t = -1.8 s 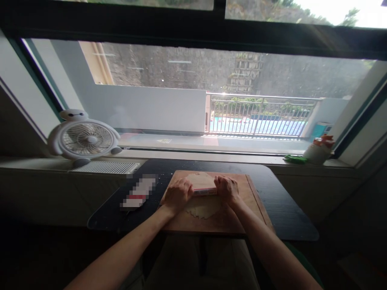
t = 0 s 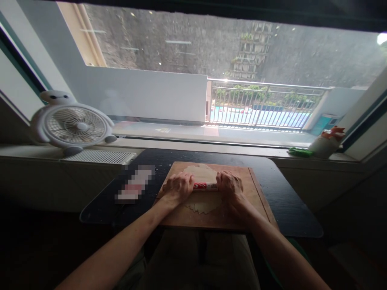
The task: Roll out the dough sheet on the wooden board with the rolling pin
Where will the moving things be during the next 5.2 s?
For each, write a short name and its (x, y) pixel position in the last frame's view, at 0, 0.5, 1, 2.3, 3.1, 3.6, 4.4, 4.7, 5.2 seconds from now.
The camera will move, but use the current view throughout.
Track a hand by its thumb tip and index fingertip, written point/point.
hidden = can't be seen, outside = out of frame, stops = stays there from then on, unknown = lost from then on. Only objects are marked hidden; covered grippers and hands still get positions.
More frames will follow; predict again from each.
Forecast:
wooden rolling pin with red and white label: (204, 186) (204, 193) (204, 187) (201, 181) (194, 186) (187, 185) (186, 184) (189, 187) (186, 185)
left hand: (193, 177)/(191, 179) (192, 181)/(188, 187) (193, 178)/(191, 180) (191, 179)/(191, 178) (186, 198)/(189, 186) (177, 203)/(177, 188) (173, 202)/(173, 190) (177, 205)/(177, 193) (175, 204)/(174, 190)
right hand: (220, 175)/(221, 181) (219, 179)/(222, 187) (217, 177)/(219, 183) (216, 172)/(217, 177) (204, 168)/(202, 170) (189, 163)/(189, 161) (189, 162)/(189, 162) (198, 166)/(196, 169) (190, 163)/(191, 166)

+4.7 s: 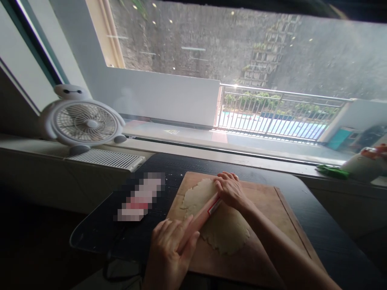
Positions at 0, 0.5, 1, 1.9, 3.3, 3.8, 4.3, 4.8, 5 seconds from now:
wooden rolling pin with red and white label: (209, 209) (204, 205) (200, 202) (200, 202) (204, 204) (206, 208) (203, 203) (218, 213) (232, 202)
left hand: (194, 236)/(195, 218) (191, 234)/(191, 214) (189, 231)/(186, 216) (188, 233)/(187, 218) (191, 235)/(189, 220) (190, 237)/(190, 218) (187, 234)/(187, 217) (197, 215)/(201, 211) (222, 184)/(219, 179)
right hand: (218, 181)/(215, 183) (208, 176)/(208, 179) (199, 173)/(202, 174) (197, 174)/(201, 175) (210, 176)/(208, 175) (217, 183)/(218, 182) (205, 175)/(210, 176) (248, 218)/(247, 200) (254, 218)/(250, 206)

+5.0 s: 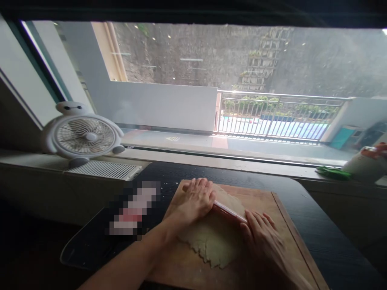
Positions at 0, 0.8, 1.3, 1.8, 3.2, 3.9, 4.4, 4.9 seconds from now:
wooden rolling pin with red and white label: (225, 210) (233, 213) (227, 215) (240, 209) (222, 219) (217, 225) (222, 220) (205, 234)
left hand: (215, 191)/(213, 186) (234, 184)/(230, 180) (221, 191)/(221, 185) (240, 179)/(239, 177) (211, 193)/(213, 186) (210, 193)/(208, 184) (233, 185)/(226, 176) (207, 198)/(205, 187)
right hand: (247, 226)/(244, 214) (251, 234)/(249, 217) (246, 241)/(242, 223) (262, 234)/(259, 222) (251, 255)/(241, 232) (238, 266)/(228, 238) (243, 255)/(239, 235) (229, 280)/(216, 250)

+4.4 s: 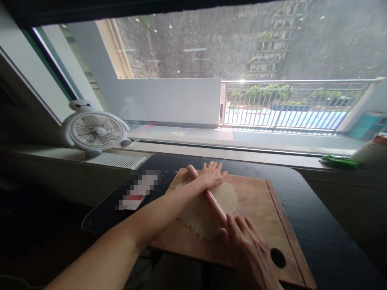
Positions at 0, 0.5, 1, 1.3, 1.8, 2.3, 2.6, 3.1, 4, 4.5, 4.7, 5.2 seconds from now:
wooden rolling pin with red and white label: (213, 203) (194, 213) (212, 197) (195, 193) (190, 199) (188, 194) (187, 193) (186, 195) (214, 205) (217, 198) (217, 205) (220, 200)
left hand: (226, 173)/(221, 165) (200, 184)/(200, 174) (216, 169)/(214, 167) (189, 180)/(191, 180) (180, 207)/(187, 193) unknown
right hand: (226, 231)/(225, 215) (211, 249)/(200, 225) (227, 216)/(225, 206) (208, 197)/(207, 197) (210, 178)/(210, 186) (199, 174)/(198, 166) (196, 172)/(196, 166) (202, 171)/(199, 167) (229, 195)/(226, 191) (231, 192)/(227, 190) (231, 201)/(228, 199) (235, 198)/(231, 197)

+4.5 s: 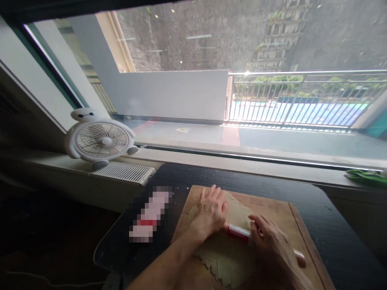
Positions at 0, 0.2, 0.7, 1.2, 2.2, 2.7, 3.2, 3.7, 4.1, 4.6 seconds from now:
wooden rolling pin with red and white label: (239, 233) (241, 243) (243, 236) (245, 226) (242, 216) stops
left hand: (227, 204)/(227, 195) (226, 231)/(227, 214) (230, 211)/(232, 204) (235, 197)/(235, 190) (231, 194)/(230, 188) stops
right hand: (255, 225)/(250, 220) (257, 237)/(252, 232) (262, 235)/(255, 231) (265, 222)/(258, 222) (257, 203)/(256, 210) (257, 199)/(254, 199) (255, 201)/(256, 209) (254, 199)/(254, 205) (253, 199)/(255, 206) (254, 203)/(256, 210)

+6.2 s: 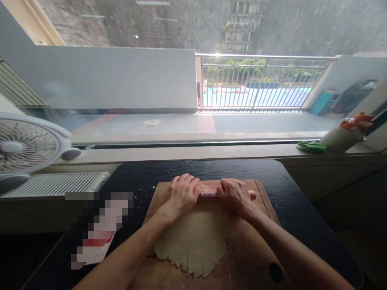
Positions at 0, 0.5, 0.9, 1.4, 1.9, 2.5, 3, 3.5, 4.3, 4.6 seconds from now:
wooden rolling pin with red and white label: (210, 194) (210, 189) (211, 185) (207, 192) (205, 193) (204, 185) (205, 217) (207, 226) (211, 227) (212, 244)
left hand: (199, 184)/(200, 181) (199, 174)/(200, 172) (200, 166)/(199, 164) (192, 179)/(193, 177) (189, 180)/(189, 176) (189, 174)/(189, 171) (179, 227)/(182, 205) (191, 228)/(197, 214) (196, 235)/(201, 220) (195, 249)/(201, 233)
right hand: (221, 182)/(224, 189) (221, 178)/(224, 186) (221, 169)/(224, 178) (219, 176)/(222, 185) (218, 182)/(221, 190) (217, 172)/(220, 181) (223, 219)/(219, 213) (226, 221)/(225, 225) (229, 218)/(232, 229) (230, 231)/(234, 241)

